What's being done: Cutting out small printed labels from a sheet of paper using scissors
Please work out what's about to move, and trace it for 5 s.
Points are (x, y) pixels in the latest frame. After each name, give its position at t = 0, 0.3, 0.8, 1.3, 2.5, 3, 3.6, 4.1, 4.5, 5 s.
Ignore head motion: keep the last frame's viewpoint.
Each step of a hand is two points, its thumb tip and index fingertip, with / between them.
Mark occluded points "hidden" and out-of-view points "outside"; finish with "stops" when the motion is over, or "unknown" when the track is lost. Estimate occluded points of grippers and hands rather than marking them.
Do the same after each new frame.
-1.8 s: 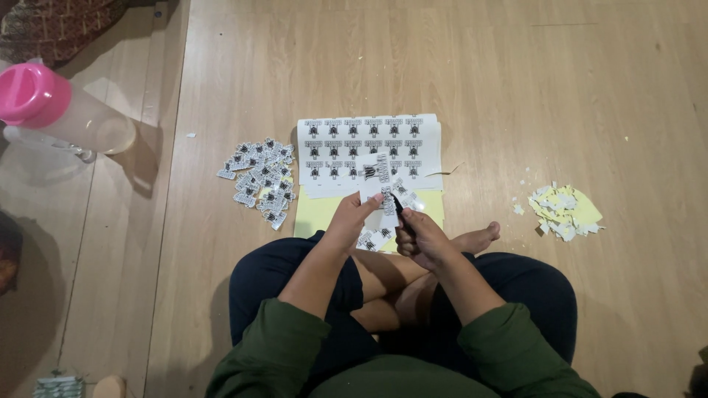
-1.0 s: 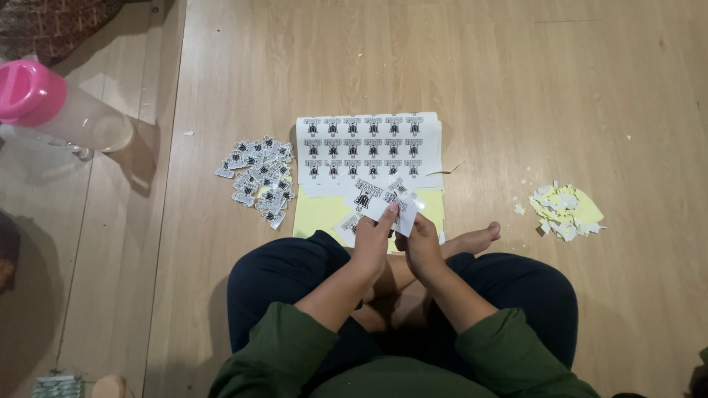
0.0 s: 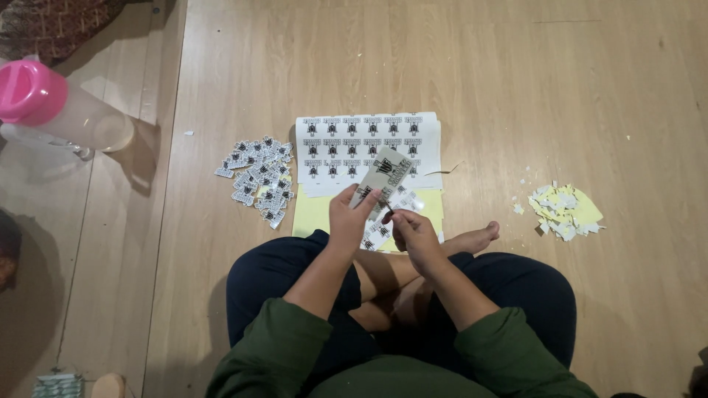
strip of printed labels: (379, 182) (380, 183) (373, 182) (374, 182) (373, 182) (373, 182) (376, 184) (381, 195) (385, 201) (389, 207)
small black scissors: (388, 214) (387, 213) (392, 212) (392, 212) (392, 212) (392, 212) (394, 212) (404, 211) (408, 222) (408, 232)
left hand: (379, 192)/(375, 195) (375, 191)/(372, 195) (369, 194)/(364, 201) (370, 194)/(363, 201) (369, 194)/(364, 201) (370, 193)/(365, 199) (374, 197)/(370, 202) (389, 205)/(384, 206) (394, 206)/(388, 210) (398, 210)/(388, 230)
right hand: (396, 215)/(386, 215) (393, 213)/(384, 222) (397, 213)/(393, 228) (396, 213)/(396, 229) (398, 212)/(395, 229) (397, 212)/(394, 229) (400, 210)/(395, 228) (410, 205)/(408, 225) (407, 206)/(405, 221) (404, 211)/(402, 222)

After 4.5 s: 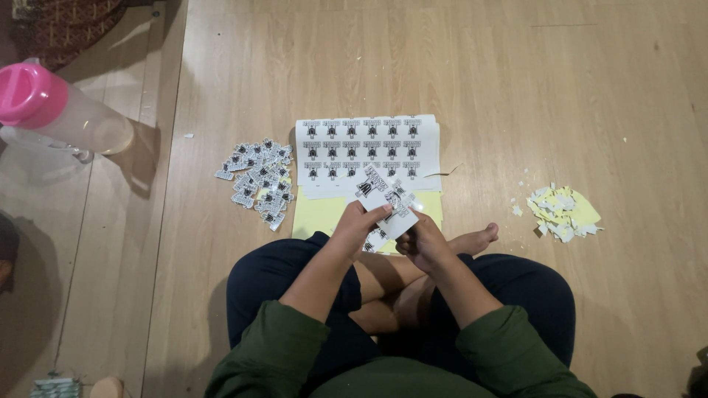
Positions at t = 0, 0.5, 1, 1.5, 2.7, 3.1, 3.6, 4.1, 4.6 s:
strip of printed labels: (385, 202) (389, 208) (388, 206) (387, 202) (376, 183) stops
small black scissors: (407, 223) (407, 233) (405, 231) (419, 207) (394, 213) stops
left hand: (393, 207)/(388, 211) (398, 211)/(388, 231) (402, 209)/(390, 236) (397, 210)/(387, 211) (372, 194)/(367, 201) (373, 195)/(368, 201) (374, 196)/(367, 202) (376, 195)/(369, 200) (372, 194)/(366, 196)
right hand: (407, 207)/(405, 223) (404, 212)/(401, 223) (403, 216)/(403, 223) (424, 201)/(413, 206) (400, 214)/(393, 227) stops

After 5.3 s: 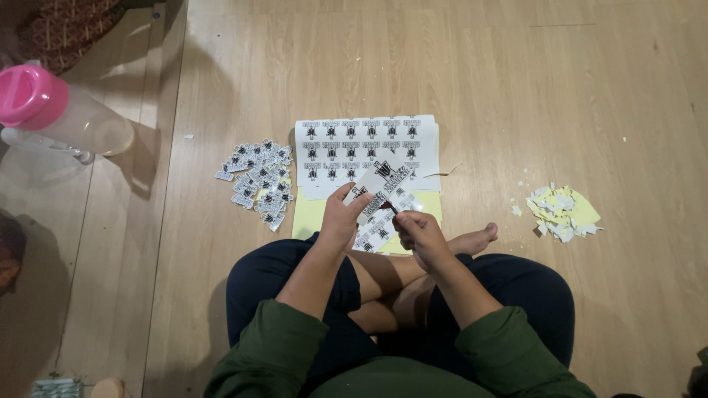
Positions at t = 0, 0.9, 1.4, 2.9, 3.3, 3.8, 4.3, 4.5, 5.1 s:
strip of printed labels: (375, 185) (375, 185) (378, 188) (383, 197) (382, 198) (381, 201) (379, 196) (379, 196) (384, 205)
small black scissors: (396, 213) (396, 213) (397, 214) (400, 213) (401, 214) (404, 212) (403, 213) (405, 213) (409, 225)
left hand: (370, 195)/(363, 191) (367, 196)/(361, 191) (373, 197)/(368, 193) (375, 199)/(375, 203) (381, 198)/(380, 200) (388, 205)/(388, 207) (388, 202)/(388, 208) (387, 202)/(385, 213) (391, 208)/(393, 209)
right hand: (400, 215)/(398, 227) (400, 215)/(400, 229) (401, 214)/(400, 227) (407, 207)/(401, 226) (407, 207)/(401, 227) (412, 205)/(406, 228) (409, 208)/(410, 226) (411, 209)/(414, 226) (406, 212)/(403, 221)

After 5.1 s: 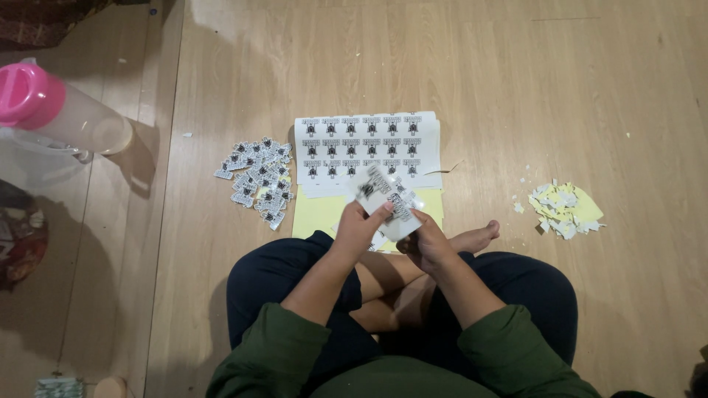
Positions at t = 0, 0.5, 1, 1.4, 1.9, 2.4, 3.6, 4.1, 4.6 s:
strip of printed labels: (384, 203) (391, 209) (392, 209) (385, 203) (372, 197) stops
small black scissors: (409, 223) (404, 235) (404, 235) (407, 207) (397, 212) stops
left hand: (390, 206)/(393, 207) (401, 210)/(396, 217) (400, 210)/(395, 219) (391, 206)/(385, 202) (386, 198)/(379, 210) (381, 197)/(376, 212) stops
right hand: (406, 210)/(403, 219) (400, 214)/(400, 218) (400, 217)/(399, 219) (403, 210)/(400, 214) (403, 211)/(397, 221) (405, 211)/(393, 207) (398, 212)/(392, 214) stops

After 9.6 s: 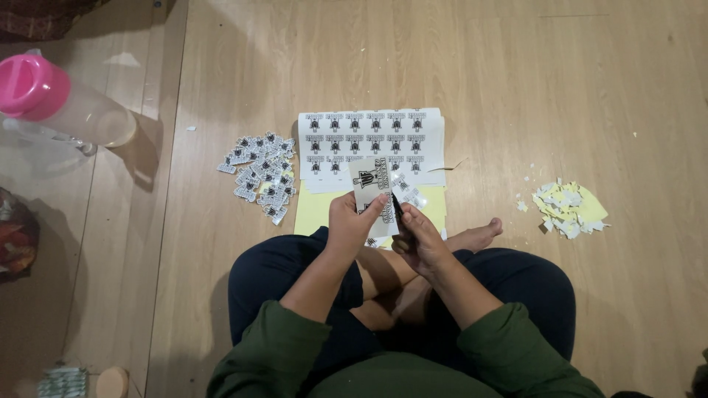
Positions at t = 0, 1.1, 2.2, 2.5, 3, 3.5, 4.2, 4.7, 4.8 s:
strip of printed labels: (375, 196) (380, 181) stops

